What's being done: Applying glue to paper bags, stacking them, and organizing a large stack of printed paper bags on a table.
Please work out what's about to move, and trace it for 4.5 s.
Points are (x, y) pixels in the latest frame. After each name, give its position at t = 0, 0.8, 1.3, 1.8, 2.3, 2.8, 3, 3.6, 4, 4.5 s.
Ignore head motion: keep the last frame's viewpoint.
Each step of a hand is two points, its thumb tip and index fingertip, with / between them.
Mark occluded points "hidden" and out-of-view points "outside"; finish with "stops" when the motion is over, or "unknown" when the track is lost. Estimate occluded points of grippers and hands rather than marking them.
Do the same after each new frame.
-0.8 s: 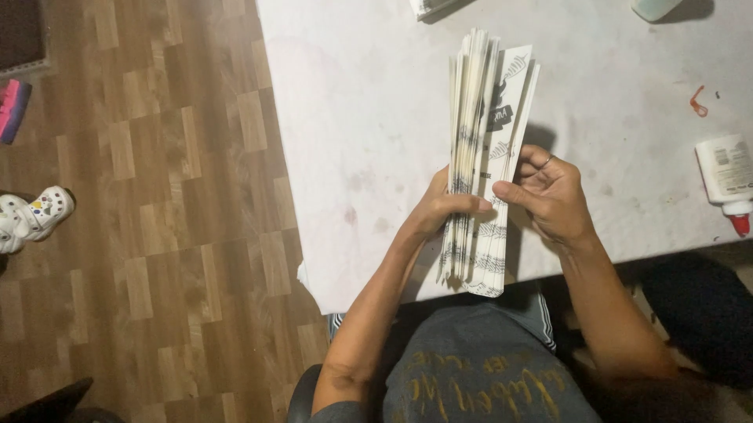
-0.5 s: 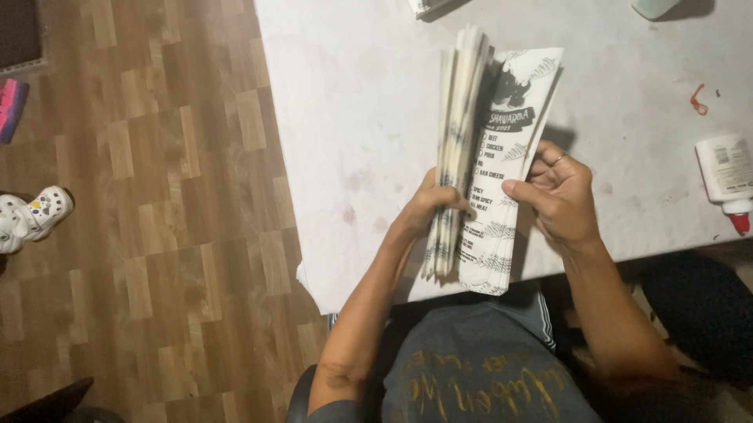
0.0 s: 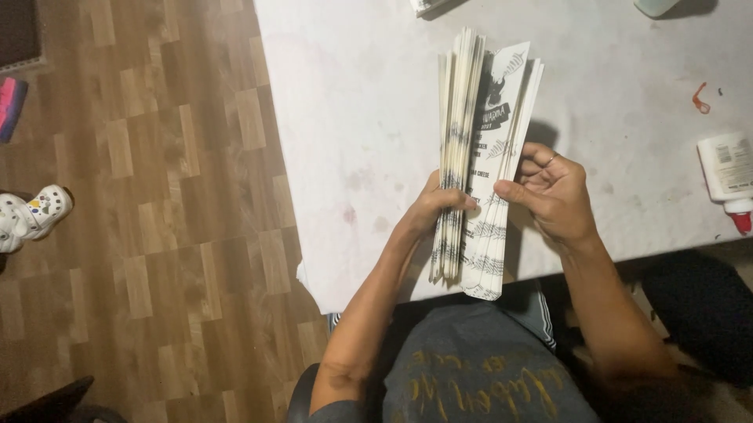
stack of printed paper bags: (478, 165) (480, 166) (484, 168) (483, 166) (486, 162) (491, 159) (485, 162) (465, 169) (456, 170) (454, 173)
left hand: (468, 211)/(479, 196) (474, 219)/(480, 201) (476, 225)/(487, 202) (482, 220)/(495, 184) (473, 225)/(484, 207) (471, 214)/(484, 211) (462, 217)/(480, 195) (443, 214)/(461, 185) (436, 209)/(473, 175) (448, 201)/(461, 196)
right hand: (491, 187)/(500, 148) (493, 186)/(500, 147) (501, 188)/(509, 152) (502, 188)/(508, 152) (505, 183)/(516, 140) (512, 182)/(550, 111) (512, 185)/(541, 119) (488, 197)/(497, 157) (459, 210)/(467, 174) (461, 196)/(490, 149)

